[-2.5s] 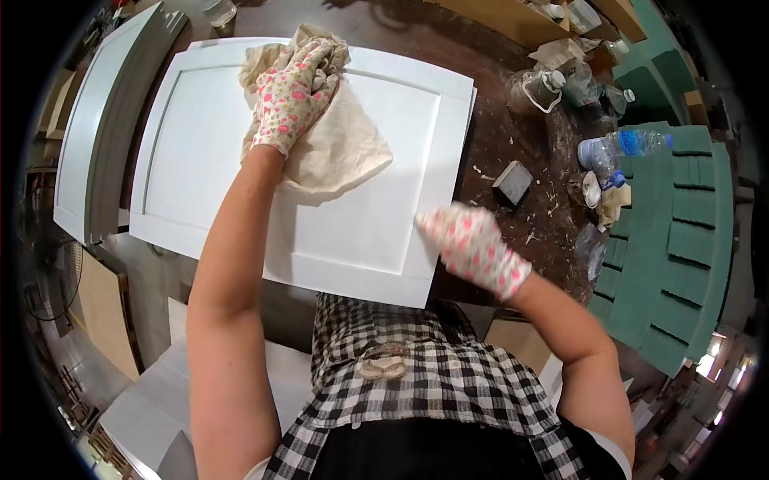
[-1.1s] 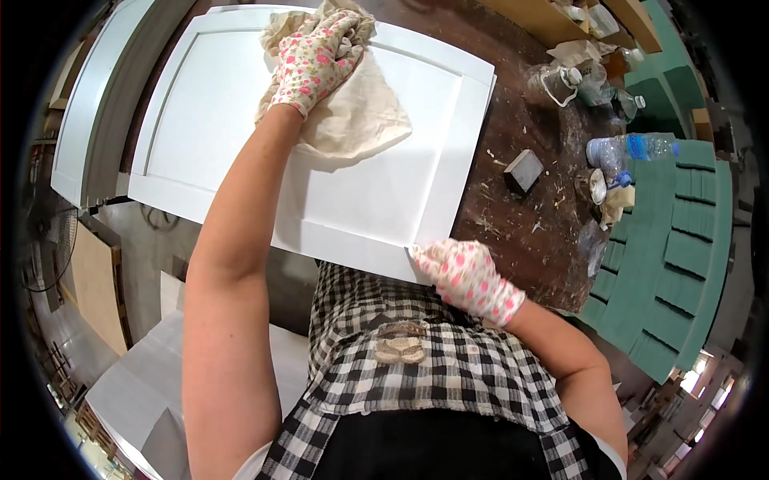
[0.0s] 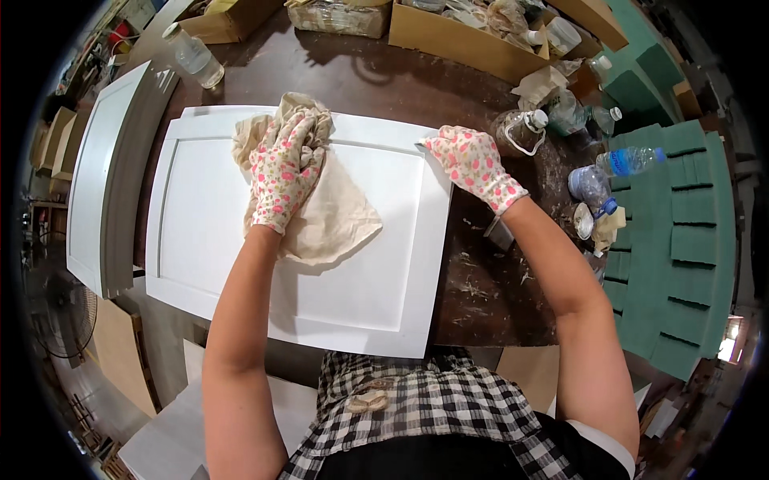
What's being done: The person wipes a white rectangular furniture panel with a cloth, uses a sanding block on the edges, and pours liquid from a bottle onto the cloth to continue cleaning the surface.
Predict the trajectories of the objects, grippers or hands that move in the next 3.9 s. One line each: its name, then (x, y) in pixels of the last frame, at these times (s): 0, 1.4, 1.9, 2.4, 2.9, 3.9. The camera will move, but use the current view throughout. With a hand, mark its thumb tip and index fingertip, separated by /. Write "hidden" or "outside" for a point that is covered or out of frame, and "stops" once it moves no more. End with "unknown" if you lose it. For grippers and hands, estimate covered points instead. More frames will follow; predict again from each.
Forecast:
beige cloth: (312, 192) (407, 210) (408, 316) (198, 332) (167, 291) (140, 265)
small metal scraper blade: (421, 144) (351, 359) (385, 212) (391, 211) (430, 188) (375, 301)
left hand: (314, 153)/(309, 121) (430, 220)/(450, 187) (409, 361)/(441, 341) (191, 332)/(173, 321) (155, 282)/(150, 276) (139, 258)/(138, 250)
right hand: (433, 149)/(432, 148) (367, 367)/(354, 358) (398, 220)/(393, 213) (399, 219)/(397, 208) (432, 197)/(433, 186) (369, 311)/(381, 301)

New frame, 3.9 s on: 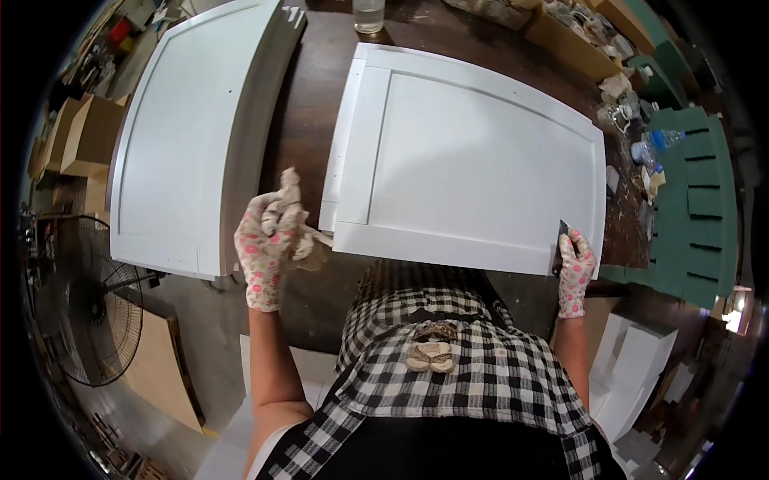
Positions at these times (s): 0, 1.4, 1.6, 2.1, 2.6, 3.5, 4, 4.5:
beige cloth: (293, 218) (345, 158) (344, 156) (340, 157) (342, 161) stops
small metal scraper blade: (564, 228) (519, 246) (479, 241) (530, 244) (573, 254) (378, 225) (397, 231) (475, 228)
left hand: (295, 207)/(287, 198) (360, 173)/(347, 154) (362, 174)/(349, 154) (354, 169)/(341, 152) (359, 172)/(345, 153) (370, 174)/(354, 157) (363, 167)/(353, 157) (362, 166)/(355, 154)
right hand: (562, 236)/(565, 228) (520, 254)/(520, 246) (485, 255)/(486, 244) (533, 253)/(532, 245) (569, 263)/(571, 259) (383, 240)/(382, 231) (395, 245)/(395, 233) (482, 238)/(480, 228)

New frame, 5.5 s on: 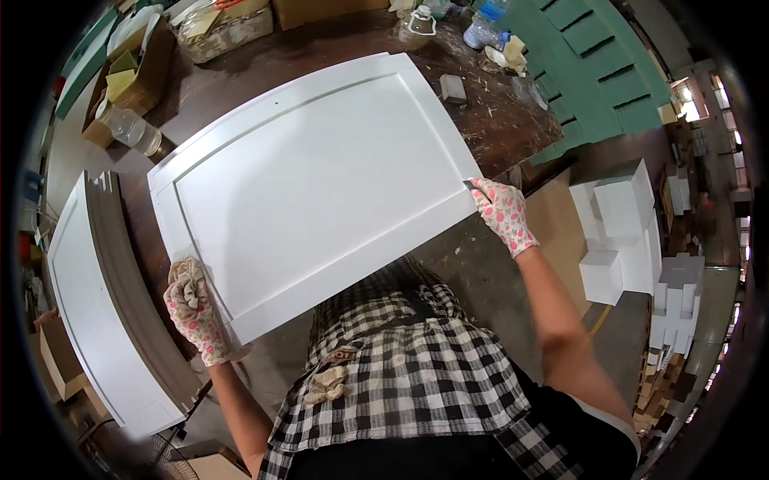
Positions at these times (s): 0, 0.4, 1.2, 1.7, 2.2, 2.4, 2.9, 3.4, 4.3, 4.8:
beige cloth: (187, 286) (213, 247) (195, 329) (209, 366) (189, 337) (200, 351) (181, 316) (182, 230) (166, 192) (164, 193)
small metal scraper blade: (470, 184) (446, 125) (422, 130) (431, 123) (452, 113) (453, 111) (462, 113) (474, 114) (489, 124) hidden
left hand: (198, 279)/(188, 275) (219, 260)/(215, 236) (210, 337)/(196, 325) (196, 364)/(177, 359) (198, 341)/(183, 339) (187, 348)/(181, 347) (185, 317)/(174, 314) (179, 237)/(173, 222) (166, 196)/(156, 191) (168, 198)/(157, 188)
right hand: (474, 188)/(470, 178) (453, 131)/(450, 133) (428, 134)/(430, 137) (436, 126)/(433, 128) (455, 120)/(452, 119) (455, 115)/(453, 113) (463, 122)/(463, 118) (476, 122)/(475, 118) (491, 128)/(488, 124) (477, 99)/(485, 82)

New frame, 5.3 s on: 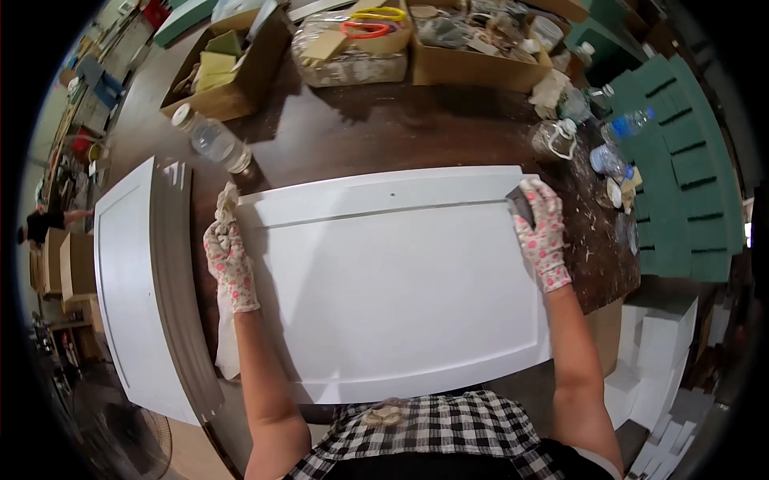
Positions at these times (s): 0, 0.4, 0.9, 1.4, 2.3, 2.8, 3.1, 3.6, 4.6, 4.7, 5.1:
beige cloth: (226, 252) (232, 278) (226, 283) (226, 286) (222, 285) (224, 287) (225, 290) (218, 286) (244, 236) (247, 232) (249, 231)
gray sanding block: (521, 205) (276, 215) (380, 175) (331, 179) (298, 181) (241, 201) (241, 198) (345, 174) (482, 163) (391, 165) (523, 157)
white cabinet door panel: (394, 288) (407, 285) (405, 275) stops
left hand: (235, 227)/(225, 220) (235, 223)/(231, 220) (228, 226)/(226, 224) (231, 230)/(230, 228) (216, 237)/(215, 233) (212, 243)/(212, 238) (213, 243)/(213, 238) (218, 234)/(215, 230) (263, 228)/(247, 204) stops
right hand: (520, 214)/(525, 182) (282, 233)/(267, 218) (371, 183)/(366, 166) (323, 187)/(325, 170) (290, 193)/(286, 174) (246, 221)/(233, 210) (248, 217)/(230, 205) (338, 185)/(333, 168) (464, 163)/(466, 156) (383, 173)/(383, 163) (512, 149)/(512, 147)

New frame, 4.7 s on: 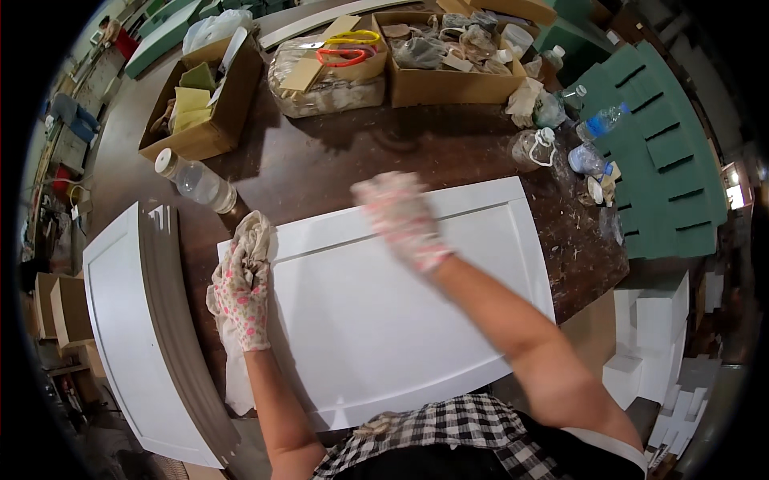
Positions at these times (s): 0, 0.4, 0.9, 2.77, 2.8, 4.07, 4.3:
beige cloth: (243, 276) (244, 275) (238, 272) (353, 226) (354, 225) (342, 220) (287, 231)
gray sanding block: (379, 194) (504, 169) (476, 168) (535, 251) (529, 232) (460, 387) (512, 358)
left hand: (260, 268)/(242, 245) (258, 267)/(241, 244) (248, 271)/(235, 250) (398, 222)/(390, 197) (399, 221)/(391, 196) (400, 203)/(394, 179) (301, 245)/(296, 221)
right hand: (372, 203)/(371, 194) (493, 162)/(492, 161) (469, 166)/(470, 165) (528, 260)/(526, 247) (523, 244)/(521, 232) (462, 387)/(463, 376) (501, 363)/(511, 350)

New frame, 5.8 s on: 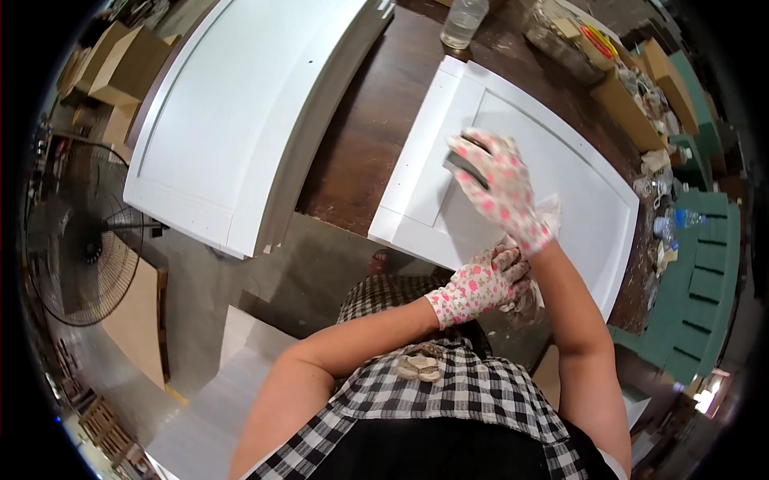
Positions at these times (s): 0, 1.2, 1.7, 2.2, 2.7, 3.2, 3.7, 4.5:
beige cloth: (524, 266) (533, 255) (529, 268) (519, 275) (519, 268) (487, 251) (560, 198) (568, 132)
gray sanding block: (467, 164) (402, 221) (408, 203) (431, 130) (457, 89) (565, 166) (642, 265) (642, 265)
left hand: (512, 292)/(524, 277) (516, 295)/(521, 272) (502, 296)/(518, 282) (500, 297)/(513, 287) (495, 303)/(515, 288) (446, 265)/(457, 248) (556, 203)/(542, 185) (414, 161)/(405, 128)
right hand: (461, 172)/(455, 146) (406, 243)/(380, 234) (416, 215)/(397, 205) (434, 157)/(418, 139) (448, 108)/(443, 93) (561, 174)/(567, 152) (609, 246)/(641, 231) (550, 120)/(551, 113)

